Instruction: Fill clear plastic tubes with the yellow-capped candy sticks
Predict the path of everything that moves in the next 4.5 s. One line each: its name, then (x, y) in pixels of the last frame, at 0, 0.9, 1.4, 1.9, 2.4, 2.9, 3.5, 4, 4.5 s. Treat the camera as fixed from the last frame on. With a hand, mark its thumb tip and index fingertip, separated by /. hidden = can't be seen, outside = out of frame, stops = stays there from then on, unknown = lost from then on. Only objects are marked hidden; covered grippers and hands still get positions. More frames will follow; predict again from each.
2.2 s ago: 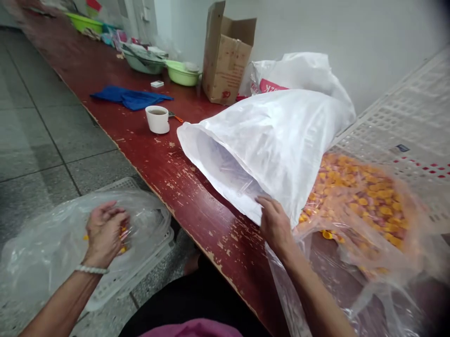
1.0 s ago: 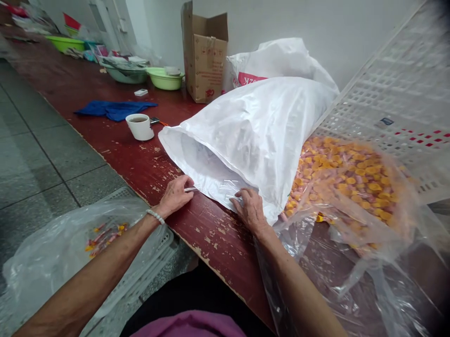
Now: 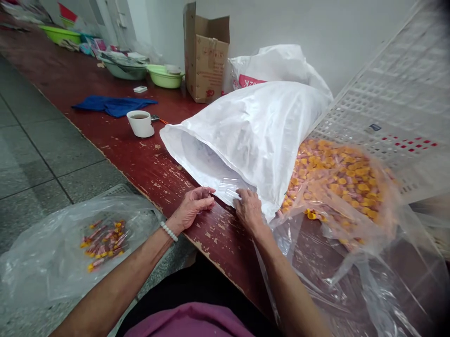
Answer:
bunch of clear plastic tubes: (205, 198) (202, 199) (214, 203) (222, 203) (224, 205) (225, 208) (266, 253) (272, 258) (272, 245)
yellow-capped candy stick: hidden hidden hidden hidden hidden hidden (319, 253) (288, 256) (279, 241)
left hand: (213, 198)/(213, 190) (207, 197)/(205, 186) (223, 214)/(222, 193) (234, 214)/(228, 196) (235, 215)/(230, 198) (236, 218)/(232, 200) (275, 269)/(283, 249) (279, 287)/(285, 260) (287, 273)/(283, 253)
right hand: (237, 199)/(234, 191) (228, 191)/(227, 186) (218, 210)/(221, 204) (310, 223)/(305, 224) unknown

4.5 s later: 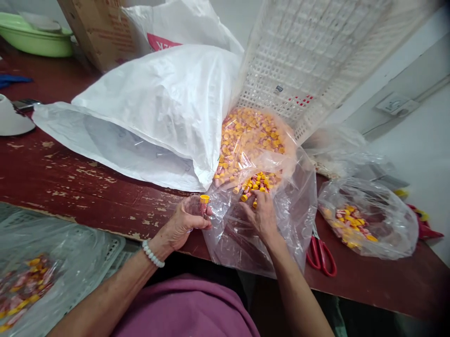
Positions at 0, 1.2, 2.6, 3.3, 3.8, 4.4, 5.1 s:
bunch of clear plastic tubes: (198, 207) (208, 219) (212, 219) (205, 213) (211, 214) (205, 216) (199, 214)
yellow-capped candy stick: (204, 201) (209, 214) hidden hidden hidden hidden hidden
left hand: (211, 224)/(208, 210) (211, 233)/(216, 213) (211, 229)/(215, 220) (204, 230)/(213, 214) (212, 229)/(218, 214) (210, 235)/(217, 217) (204, 236)/(209, 221)
right hand: (239, 205)/(247, 192) (200, 246)/(211, 209) (212, 229)/(209, 215) (250, 192)/(254, 187) (215, 215)/(215, 209) (204, 236)/(213, 202) (198, 232)/(209, 193)

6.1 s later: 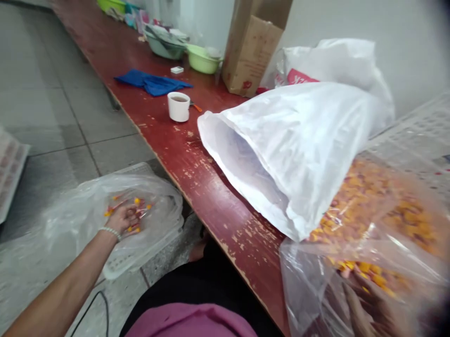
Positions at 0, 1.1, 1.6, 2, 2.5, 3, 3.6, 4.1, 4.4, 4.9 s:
bunch of clear plastic tubes: hidden hidden (266, 201) (266, 209) (242, 194) (243, 191) (242, 192) (271, 216) (277, 226) (294, 251)
left hand: (143, 203)/(140, 200) (258, 187)/(266, 184) (268, 208)/(272, 199) (264, 211)/(268, 204) (254, 203)/(256, 192) (256, 193)/(252, 186) (257, 201)/(254, 187) (287, 237)/(282, 214) (293, 247)/(290, 225) (309, 275)/(310, 254)
right hand: (348, 285)/(357, 273) (274, 202)/(269, 194) (277, 210)/(277, 202) (275, 221)/(273, 208) (267, 188)/(266, 180) (254, 196)/(250, 189) (277, 197)/(278, 186) (285, 248)/(279, 226) (361, 278)/(349, 263) (360, 270)/(356, 260)

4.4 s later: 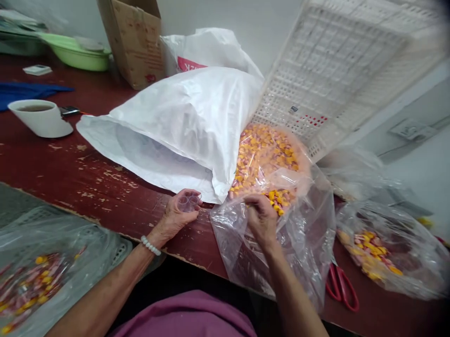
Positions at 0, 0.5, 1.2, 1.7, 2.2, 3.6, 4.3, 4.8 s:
bunch of clear plastic tubes: (188, 202) (205, 214) (219, 228) (215, 219) (216, 216) (217, 223) (228, 233) (215, 226)
yellow-capped candy stick: hidden hidden (228, 226) (224, 217) (225, 213) (222, 221) hidden hidden
left hand: (204, 212)/(200, 196) (219, 225)/(218, 210) (227, 248)/(231, 225) (226, 237)/(224, 218) (225, 233)/(224, 213) (219, 235)/(222, 219) (226, 244)/(233, 233) (217, 238)/(222, 227)
right hand: (253, 207)/(245, 201) (263, 202)/(261, 196) (218, 255)/(227, 225) (259, 202)/(258, 198) (265, 206)/(265, 206) (264, 203)/(263, 200) (250, 238)/(232, 225) (257, 210)/(255, 206)

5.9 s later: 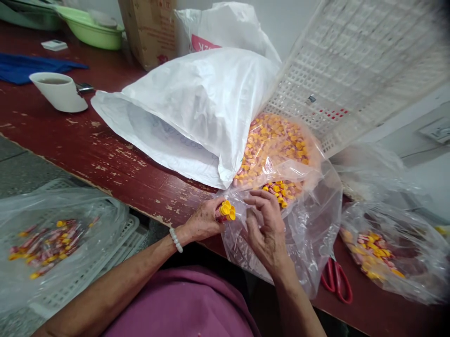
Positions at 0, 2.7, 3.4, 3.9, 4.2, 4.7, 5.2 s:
bunch of clear plastic tubes: hidden hidden hidden hidden hidden (195, 167) (198, 191)
left hand: (225, 222)/(230, 215) (201, 140)/(200, 132) (183, 169)/(191, 161) (175, 175)/(184, 158) (179, 176)/(190, 170) (198, 178)/(203, 176) (202, 200)/(208, 187)
right hand: (246, 216)/(237, 203) (216, 152)/(214, 142) (216, 164)/(217, 149) (200, 178)/(203, 168) (202, 181)/(204, 172) (212, 180)/(214, 173) (187, 196)/(204, 177)

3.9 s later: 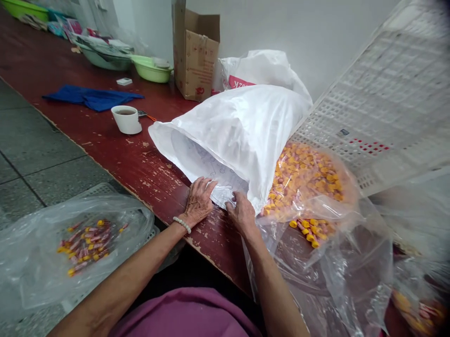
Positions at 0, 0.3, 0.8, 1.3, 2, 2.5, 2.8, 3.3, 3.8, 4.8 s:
bunch of clear plastic tubes: hidden hidden (228, 192) (231, 219) (203, 205) (213, 213) (229, 222) (237, 222) (250, 240) (247, 237)
yellow-capped candy stick: hidden hidden hidden hidden hidden hidden hidden hidden (272, 243) (256, 232)
left hand: (208, 198)/(218, 182) (212, 199)/(222, 194) (231, 204)/(235, 202) (235, 230)/(241, 215) (216, 212)/(209, 205) (226, 224)/(220, 213) (239, 236)/(238, 217) (249, 238)/(247, 221) (252, 251)/(260, 240) (256, 252)/(255, 238)
right hand: (230, 202)/(232, 193) (233, 206)/(234, 197) (245, 209)/(246, 202) (223, 224)/(236, 204) (227, 198)/(223, 192) (229, 222)/(225, 210) (241, 231)/(241, 207) (305, 228)/(304, 227) (278, 246)/(271, 230) (303, 221)/(304, 221)

